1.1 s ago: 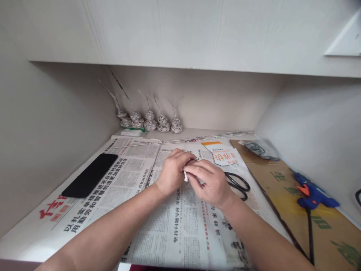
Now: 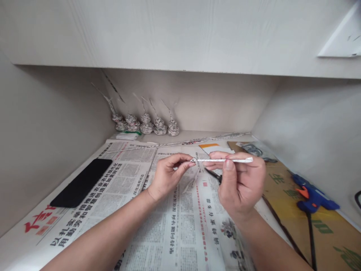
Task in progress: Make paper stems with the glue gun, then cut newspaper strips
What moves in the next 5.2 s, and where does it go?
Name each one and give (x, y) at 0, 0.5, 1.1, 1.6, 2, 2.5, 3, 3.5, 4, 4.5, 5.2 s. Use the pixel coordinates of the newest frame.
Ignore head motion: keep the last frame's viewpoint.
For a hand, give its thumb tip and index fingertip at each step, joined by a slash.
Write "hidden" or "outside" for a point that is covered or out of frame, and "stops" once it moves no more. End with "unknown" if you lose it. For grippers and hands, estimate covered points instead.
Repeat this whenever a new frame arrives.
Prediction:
white rolled paper stem with a flared end: (225, 160) (213, 156) (215, 158) (213, 160) (211, 161) (212, 159) (221, 158) (224, 160) (224, 158) (211, 165) (202, 171)
thin rolled newspaper stem: (191, 161) (194, 161) (194, 162) (194, 162) (194, 165) (194, 164) (192, 162) (193, 161) (194, 162) (194, 166) (192, 170)
left hand: (194, 164)/(193, 162) (192, 163)/(196, 162) (192, 164)/(197, 163) (192, 164)/(197, 162) (193, 168)/(197, 161) (193, 167)/(197, 163) (192, 166)/(197, 163) (193, 164)/(198, 161) (193, 164)/(198, 162) (194, 167)/(196, 168) (193, 172)/(194, 173)
right hand: (226, 164)/(229, 158) (202, 158)/(199, 160) (201, 161)/(197, 162) (201, 162)/(197, 163) (200, 165)/(198, 165) (200, 165)/(199, 166) (214, 153)/(205, 162) (225, 155)/(209, 162) (217, 156)/(208, 163) (203, 164)/(198, 165) (202, 169)/(198, 172)

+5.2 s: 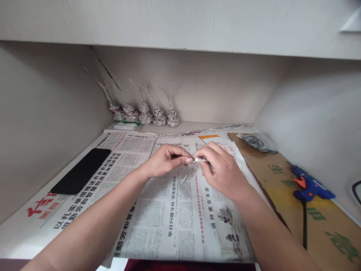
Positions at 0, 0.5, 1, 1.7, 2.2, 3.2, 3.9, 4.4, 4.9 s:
white rolled paper stem with a flared end: (202, 160) (199, 162) (226, 156) (220, 158) (217, 159) (214, 150) (210, 153) stops
thin rolled newspaper stem: (191, 160) (190, 160) (189, 159) (190, 159) (190, 159) (183, 152) stops
left hand: (193, 161)/(194, 163) (191, 164)/(193, 161) (190, 163)/(192, 159) (190, 162)/(193, 159) (191, 162)/(193, 157) (191, 157)/(190, 150) (191, 156)/(191, 152) (191, 155)/(191, 149) (190, 154)/(190, 153)
right hand: (202, 158)/(197, 161) (201, 159)/(193, 161) (227, 148)/(205, 155) (210, 153)/(201, 158) (207, 154)/(199, 160) (200, 150)/(200, 152) (196, 153)/(196, 152) (197, 150)/(197, 150) (195, 150)/(197, 153)

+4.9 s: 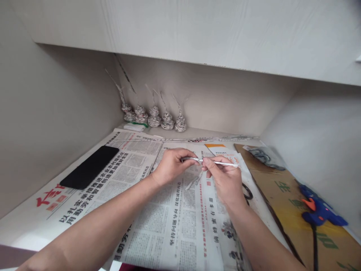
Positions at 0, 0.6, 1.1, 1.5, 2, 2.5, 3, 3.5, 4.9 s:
white rolled paper stem with a flared end: (218, 163) (212, 163) (210, 166) (211, 169) (211, 171) stops
thin rolled newspaper stem: (190, 159) (189, 159) (192, 161) (191, 163) (191, 164) (193, 164) stops
left hand: (199, 162)/(198, 161) (197, 161)/(197, 159) (195, 165)/(197, 161) (194, 164)/(196, 164) (194, 166)/(197, 166) (197, 168)/(198, 165) (198, 169)/(200, 168) stops
right hand: (205, 159)/(205, 162) (208, 162)/(205, 162) (207, 165)/(205, 172) (204, 167)/(202, 170) (203, 168)/(203, 174) (204, 168)/(202, 171) (202, 168)/(202, 176) (202, 168)/(203, 177) (200, 169)/(200, 177)

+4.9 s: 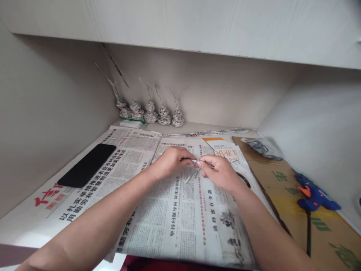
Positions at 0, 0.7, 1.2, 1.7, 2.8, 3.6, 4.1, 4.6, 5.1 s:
white rolled paper stem with a flared end: (208, 165) (207, 164) (207, 164) (207, 164) (211, 160) (213, 177) stops
thin rolled newspaper stem: (191, 160) (190, 159) (190, 160) (189, 159) (185, 153) (187, 154) (192, 160) (193, 162) (196, 165)
blue hot glue gun: (314, 195) (314, 195) (314, 195) (314, 195) (314, 195) (314, 195) (322, 198) (328, 201) (345, 235)
left hand: (195, 163)/(197, 162) (192, 161)/(195, 160) (194, 163)/(195, 162) (192, 161)/(194, 160) (188, 154)/(189, 153) (196, 159)/(195, 153) (200, 168)/(200, 161) (201, 170)/(200, 162) (201, 171)/(202, 164)
right hand: (198, 162)/(198, 170) (199, 162)/(200, 170) (198, 162)/(198, 169) (199, 162)/(199, 170) (205, 158)/(205, 164) (283, 187)/(294, 195) unknown

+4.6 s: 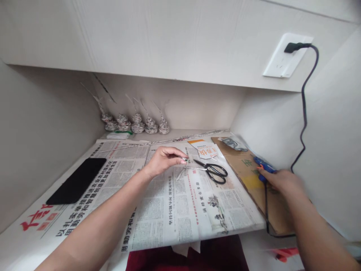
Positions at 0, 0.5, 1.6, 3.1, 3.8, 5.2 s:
thin rolled newspaper stem: (180, 158) (183, 161) (185, 165) (186, 169) (186, 168) (180, 157)
blue hot glue gun: (266, 169) (251, 172) (226, 183) (219, 187) (226, 185) (270, 179)
left hand: (187, 163)/(186, 158) (187, 164)/(187, 159) (190, 170)/(193, 165) (191, 173)/(192, 170) (191, 173)/(192, 170) (182, 159)/(182, 158)
right hand: (256, 167)/(269, 178) (253, 179)/(250, 183) (218, 190)/(216, 185) (217, 193)/(222, 193) (231, 191)/(228, 185) (289, 194)/(279, 185)

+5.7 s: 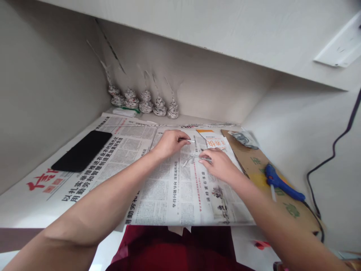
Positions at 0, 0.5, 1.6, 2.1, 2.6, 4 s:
white rolled paper stem with a flared end: (203, 160) (196, 144) (183, 141) (180, 141) (177, 144) (177, 143)
thin rolled newspaper stem: (187, 140) (184, 134) (172, 140) (172, 141) (168, 139) (165, 140)
left hand: (189, 142)/(191, 141) (189, 135)/(190, 134) (176, 142)/(175, 139) (178, 144)/(175, 145) stops
right hand: (202, 160)/(200, 159) (199, 150)/(200, 150) (184, 143)/(180, 144) (179, 145)/(177, 142) (176, 146)/(175, 152) (178, 146)/(177, 152)

